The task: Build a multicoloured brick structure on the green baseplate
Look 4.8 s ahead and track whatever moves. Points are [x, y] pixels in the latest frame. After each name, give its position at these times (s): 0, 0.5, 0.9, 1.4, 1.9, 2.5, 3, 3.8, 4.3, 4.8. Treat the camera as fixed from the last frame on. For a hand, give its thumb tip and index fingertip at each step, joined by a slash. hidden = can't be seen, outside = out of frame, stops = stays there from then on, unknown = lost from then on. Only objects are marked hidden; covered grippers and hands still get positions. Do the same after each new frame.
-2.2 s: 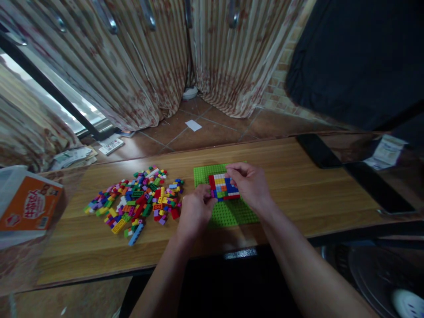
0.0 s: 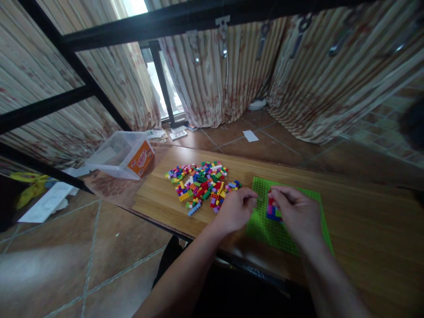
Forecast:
light blue brick: hidden hidden hidden hidden hidden hidden [229, 187] [229, 187] [240, 186] [240, 192]
left hand: [255, 201]/[260, 202] [207, 182]/[211, 181] [216, 190]/[219, 185] [218, 189]/[225, 179] [225, 184]/[226, 178] [229, 185]/[234, 181] [224, 189]/[231, 185] [222, 187]/[228, 187] [242, 187]/[242, 187] [254, 191]/[249, 200]
right hand: [273, 190]/[270, 188] [238, 199]/[235, 196] [230, 201]/[226, 199] [233, 202]/[228, 200] [236, 203]/[232, 200] [245, 200]/[241, 199] [246, 201]/[242, 200] [245, 201]/[240, 202] [251, 195]/[249, 186] [250, 197]/[246, 198]

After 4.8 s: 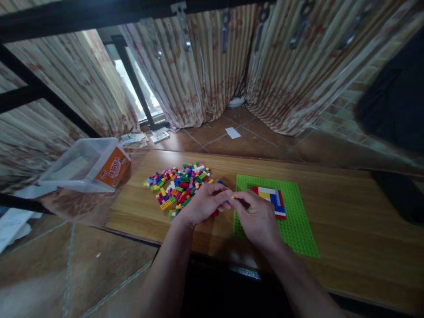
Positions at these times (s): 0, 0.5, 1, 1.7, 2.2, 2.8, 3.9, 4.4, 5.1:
long white brick: hidden hidden hidden hidden hidden [223, 191] [272, 195] [258, 210] [260, 211]
small yellow brick: [233, 197] [231, 195] [221, 205] [220, 200] hidden hidden hidden hidden hidden
left hand: [235, 192]/[232, 201] [224, 193]/[228, 198] [205, 191]/[211, 186] [188, 172]/[188, 171] [197, 178]/[195, 177] [225, 191]/[223, 189] [204, 186]/[206, 181] [251, 213]/[255, 213] [255, 208]/[254, 212]
right hand: [232, 198]/[228, 200] [229, 199]/[228, 198] [223, 206]/[219, 207] [221, 204]/[217, 206] [218, 205]/[215, 210] [228, 196]/[226, 193] [270, 197]/[271, 194] [261, 210]/[260, 210] [265, 209]/[265, 207]

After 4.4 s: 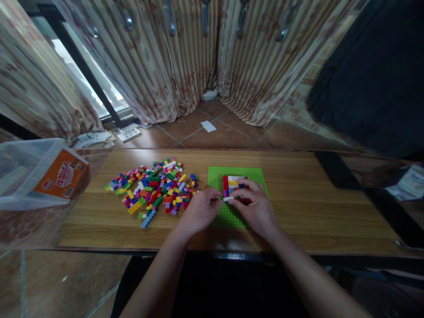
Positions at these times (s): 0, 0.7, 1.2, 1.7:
left hand: [222, 202]/[226, 202] [226, 197]/[226, 201] [226, 197]/[225, 203] [216, 188]/[219, 192]
right hand: [231, 199]/[230, 198] [234, 197]/[234, 195] [235, 196]/[236, 193] [267, 170]/[261, 169]

